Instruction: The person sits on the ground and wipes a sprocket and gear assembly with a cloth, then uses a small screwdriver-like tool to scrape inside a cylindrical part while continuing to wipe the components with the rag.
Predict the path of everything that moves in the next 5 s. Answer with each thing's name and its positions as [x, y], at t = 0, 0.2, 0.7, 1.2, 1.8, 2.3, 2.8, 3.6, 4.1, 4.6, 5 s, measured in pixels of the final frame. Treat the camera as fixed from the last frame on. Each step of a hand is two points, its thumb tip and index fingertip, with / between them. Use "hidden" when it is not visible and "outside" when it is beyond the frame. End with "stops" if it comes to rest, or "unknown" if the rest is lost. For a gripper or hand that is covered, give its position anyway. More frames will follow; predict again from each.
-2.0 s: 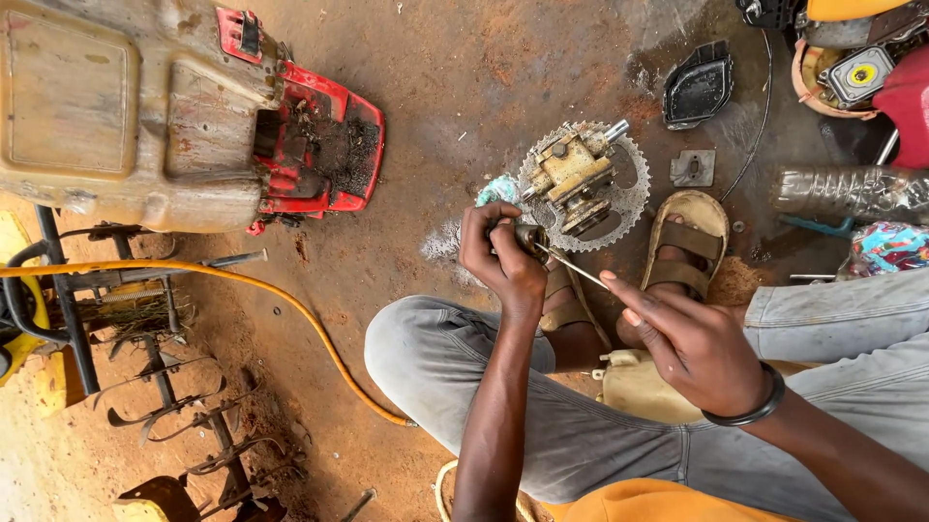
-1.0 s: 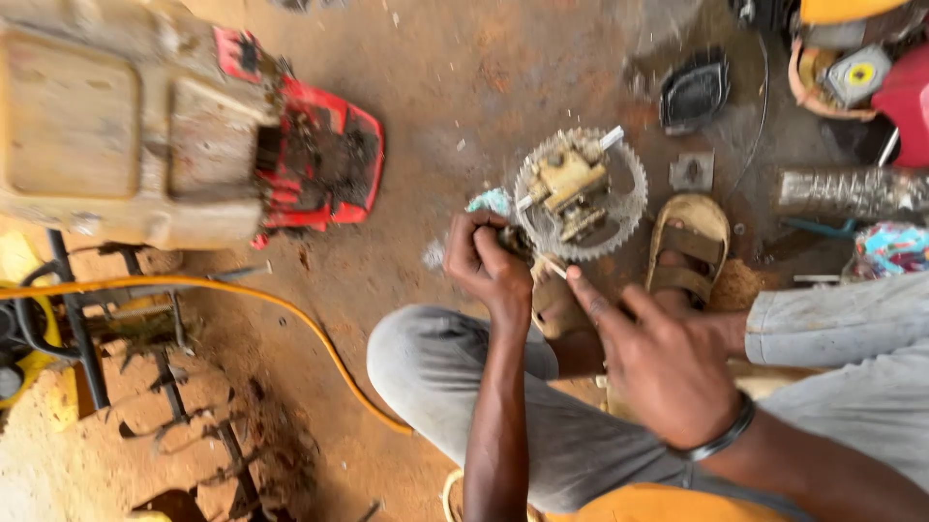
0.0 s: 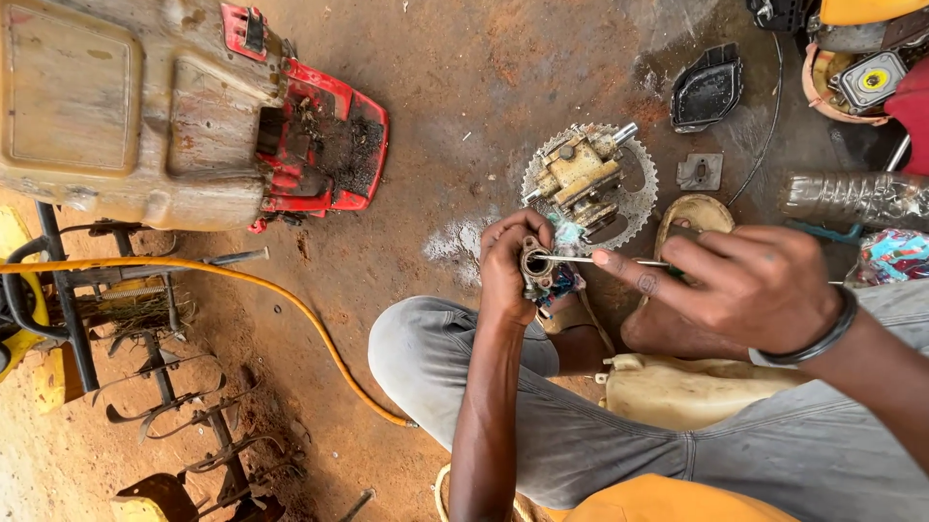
flanged cylindrical metal part: [536, 262] [549, 273] [579, 293] [585, 297] [598, 303] [579, 320] [549, 307] [510, 277] [531, 293] [569, 274] [566, 273]
green-handled screwdriver: [610, 261] [629, 264] [675, 286] [675, 290] [694, 315] [650, 324] [629, 335] [636, 320] [735, 315] [626, 311] [623, 314]
teal multicolored rag: [563, 261] [578, 267] [605, 267] [604, 264] [618, 267] [611, 280] [567, 254] [562, 258] [567, 259] [597, 289] [600, 299]
left hand: [528, 235]/[542, 245] [545, 243]/[558, 255] [581, 263]/[589, 276] [583, 257]/[589, 265] [595, 269]/[598, 274] [580, 291]/[587, 296] [530, 270]/[552, 272] [500, 242]/[534, 226] [508, 258]/[531, 261] [548, 245]/[574, 262] [565, 243]/[579, 275]
right hand: [657, 262]/[606, 256] [688, 259]/[623, 260] [719, 302]/[678, 283] [736, 300]/[652, 289] [736, 343]/[659, 319] [743, 348]/[677, 327] [672, 365]/[650, 334] [661, 343]/[636, 313] [745, 337]/[727, 307] [674, 370]/[632, 306] [700, 392]/[638, 311]

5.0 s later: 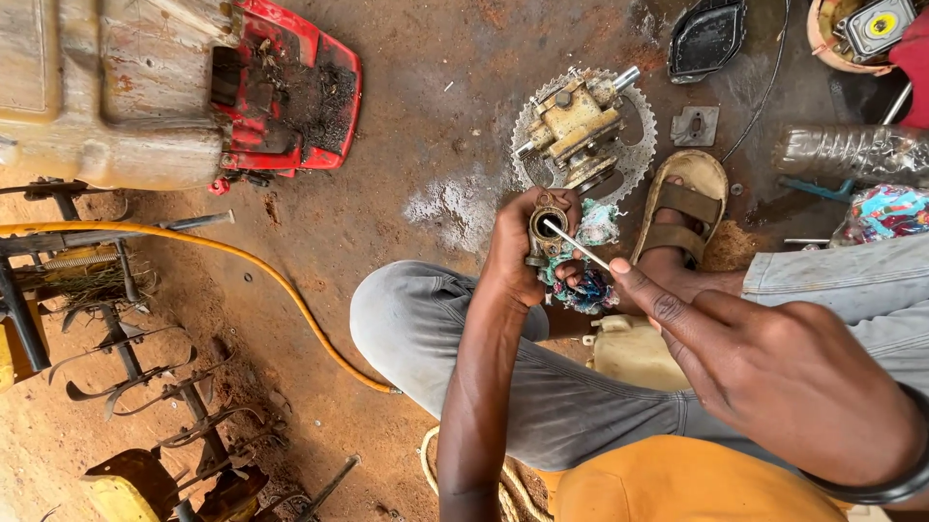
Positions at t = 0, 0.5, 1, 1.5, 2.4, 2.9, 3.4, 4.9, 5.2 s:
flanged cylindrical metal part: [549, 228] [544, 224] [552, 221] [540, 207] [550, 266] [547, 238] [511, 197] [575, 244] [583, 240]
green-handled screwdriver: [610, 268] [612, 250] [600, 255] [595, 246] [648, 261] [637, 242] [575, 264] [641, 255] [643, 258]
teal multicolored rag: [584, 254] [579, 254] [585, 247] [560, 208] [584, 227] [569, 199] [530, 186] [603, 236] [609, 238]
left hand: [547, 195]/[563, 229] [543, 192]/[561, 228] [540, 194]/[556, 213] [506, 182]/[532, 197] [549, 230]/[556, 236] [538, 208]/[561, 216] [477, 176]/[505, 177] [566, 207]/[582, 230] [576, 204]/[592, 226]
right hand: [685, 344]/[625, 265] [679, 315]/[630, 262] [640, 306]/[597, 254] [640, 290]/[604, 244] [708, 286]/[638, 254] [698, 273]/[650, 251] [584, 305]/[557, 241] [705, 269]/[643, 256] [694, 275]/[641, 253]

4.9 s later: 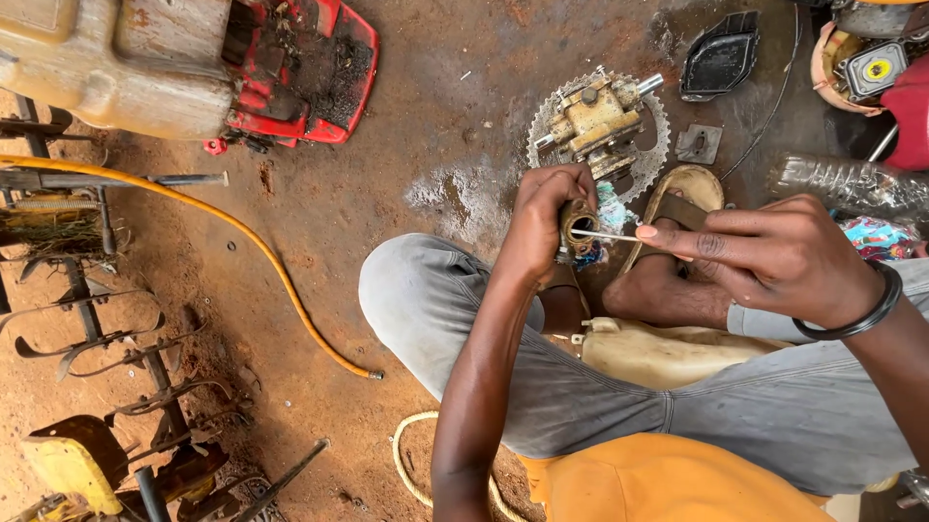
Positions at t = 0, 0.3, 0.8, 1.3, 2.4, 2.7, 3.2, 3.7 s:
flanged cylindrical metal part: [578, 228] [584, 225] [551, 186] [547, 179] [570, 200] [560, 202] [570, 187] [531, 195]
green-handled screwdriver: [642, 239] [642, 243] [613, 252] [583, 251] [737, 170] [738, 165] [720, 157] [619, 236]
teal multicolored rag: [605, 220] [609, 223] [555, 150] [572, 160] [581, 167] [582, 186] [573, 157] [552, 190]
left hand: [571, 190]/[584, 214] [578, 189]/[592, 211] [519, 163]/[546, 169] [509, 148]/[538, 157] [545, 161]/[563, 178] [539, 164]/[558, 181] [548, 143]/[560, 171] [506, 168]/[528, 178]
right hand: [700, 254]/[646, 240] [689, 260]/[643, 237] [615, 283]/[601, 225] [581, 277]/[582, 220] [691, 196]/[702, 191] [722, 178]/[739, 176] [735, 186]/[726, 151] [668, 285]/[639, 245]

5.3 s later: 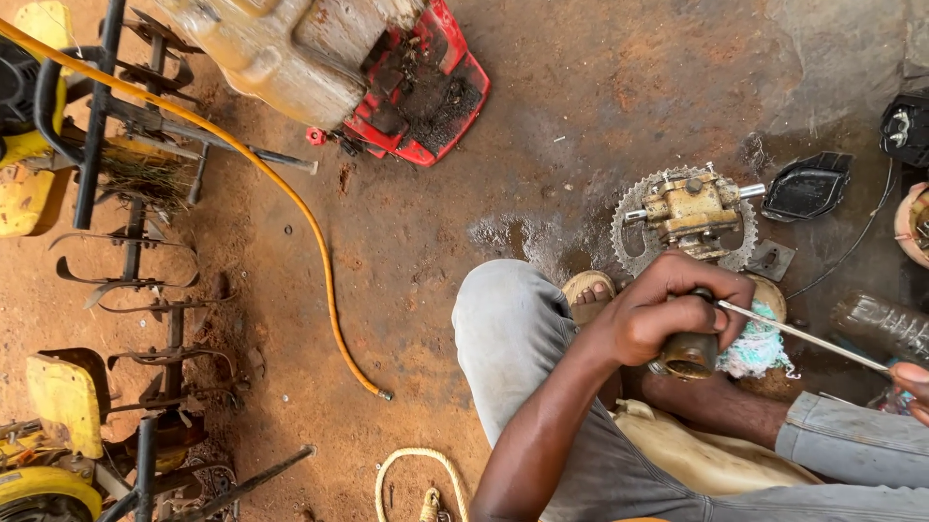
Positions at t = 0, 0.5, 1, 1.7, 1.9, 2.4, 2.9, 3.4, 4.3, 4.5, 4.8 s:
flanged cylindrical metal part: [690, 345] [723, 350] [725, 315] [600, 275] [594, 287] [623, 285] [646, 274] [649, 291] [667, 313] [663, 312] [692, 307]
green-handled screwdriver: hidden hidden [825, 360] [665, 324] [685, 324] [857, 317] hidden hidden [890, 341] outside outside
teal multicolored rag: [755, 345] [774, 338] [756, 314] [645, 274] [632, 272] [653, 267] [684, 261] [683, 280] [703, 292] [696, 289] [714, 283]
dark rubber seal ring: hidden hidden hidden hidden hidden outside outside outside [799, 303] [853, 303] [853, 303]
left hand: [709, 320]/[710, 344] [740, 311]/[748, 327] [726, 268]/[719, 298] [581, 244]/[611, 263] [574, 250]/[597, 264] [607, 248]/[631, 264] [640, 235]/[657, 255] [645, 248]/[658, 269] [666, 270]/[673, 291] [663, 269]/[668, 290] [682, 266]/[689, 290]

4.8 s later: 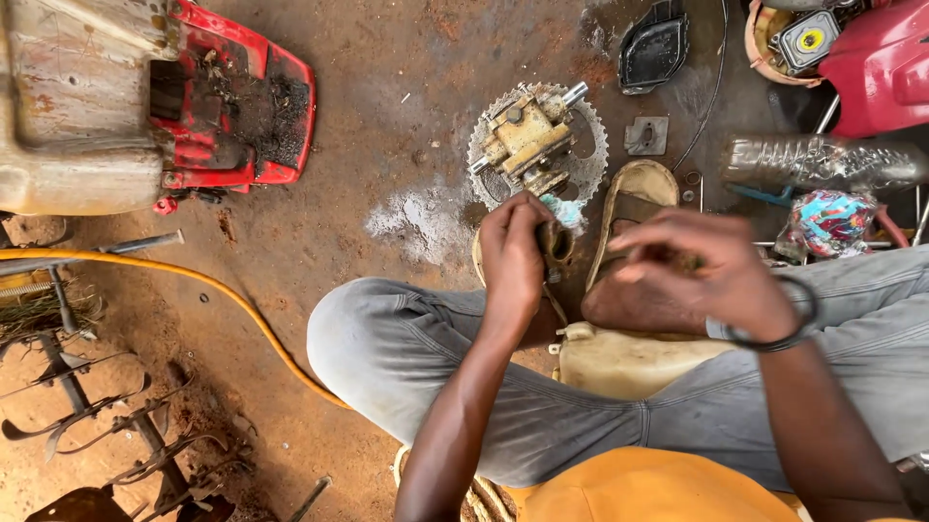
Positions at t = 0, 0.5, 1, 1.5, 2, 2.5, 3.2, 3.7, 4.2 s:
flanged cylindrical metal part: [556, 244] [566, 255] [565, 257] [566, 260] [533, 238] [537, 253] [544, 260] [523, 259] [510, 297]
teal multicolored rag: [565, 213] [563, 225] [559, 235] [565, 237] [542, 234] [560, 224] [728, 193] [568, 277] [572, 352]
small yellowish ring washer: hidden hidden hidden hidden [597, 203] [571, 179] stops
left hand: [530, 210]/[548, 228] [538, 219]/[549, 237] [545, 235]/[554, 248] [545, 221]/[553, 245] [507, 206]/[526, 216] [523, 215]/[539, 223] [520, 222]/[544, 208] [500, 229]/[512, 202] [494, 270]/[506, 253]
right hand: [624, 269]/[620, 240] [574, 293]/[582, 247] [571, 286]/[576, 269] [569, 284]/[574, 268] [602, 209]/[603, 202] [590, 222]/[591, 185] [723, 187]/[730, 158] [578, 291]/[574, 266] [565, 316]/[529, 298]

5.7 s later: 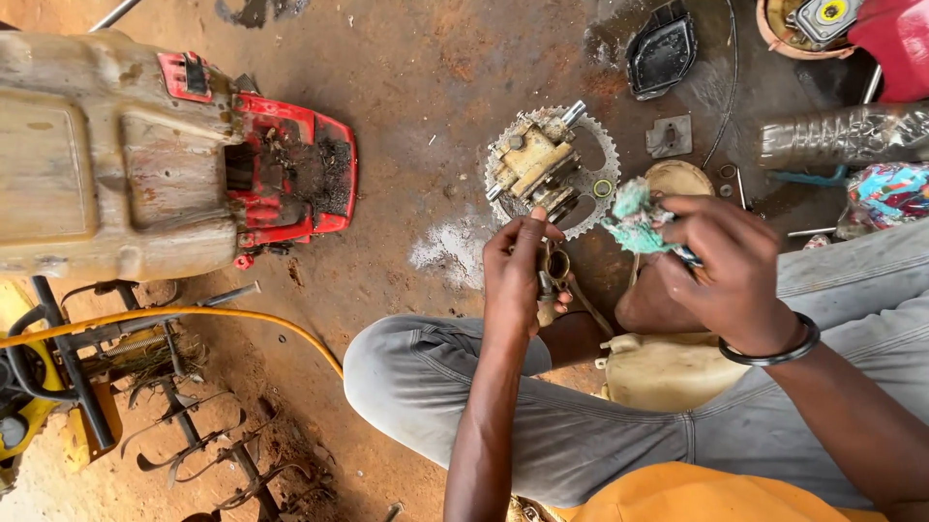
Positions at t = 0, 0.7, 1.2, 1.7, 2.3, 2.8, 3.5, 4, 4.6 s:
flanged cylindrical metal part: [553, 267] [514, 285] [527, 279] [527, 268] [512, 273] [534, 252] [542, 293] [541, 294] [578, 272]
teal multicolored rag: [640, 222] [599, 348] [609, 268] [584, 330] [639, 232] [565, 283] [671, 295] [656, 215] [567, 221]
left hand: [532, 213]/[553, 231] [524, 239]/[518, 282] [513, 222]/[514, 262] [540, 234]/[538, 270] [494, 227]/[505, 263] [538, 232]/[545, 255] [522, 274]/[539, 280] [541, 274]/[515, 198] [561, 253]/[570, 195]
right hand: [652, 245]/[663, 232] [593, 306]/[563, 305] [606, 285]/[603, 259] [585, 320]/[557, 304] [647, 226]/[646, 207] [585, 300]/[567, 283] [692, 255]/[649, 271] [663, 234]/[659, 187] [577, 314]/[583, 229]

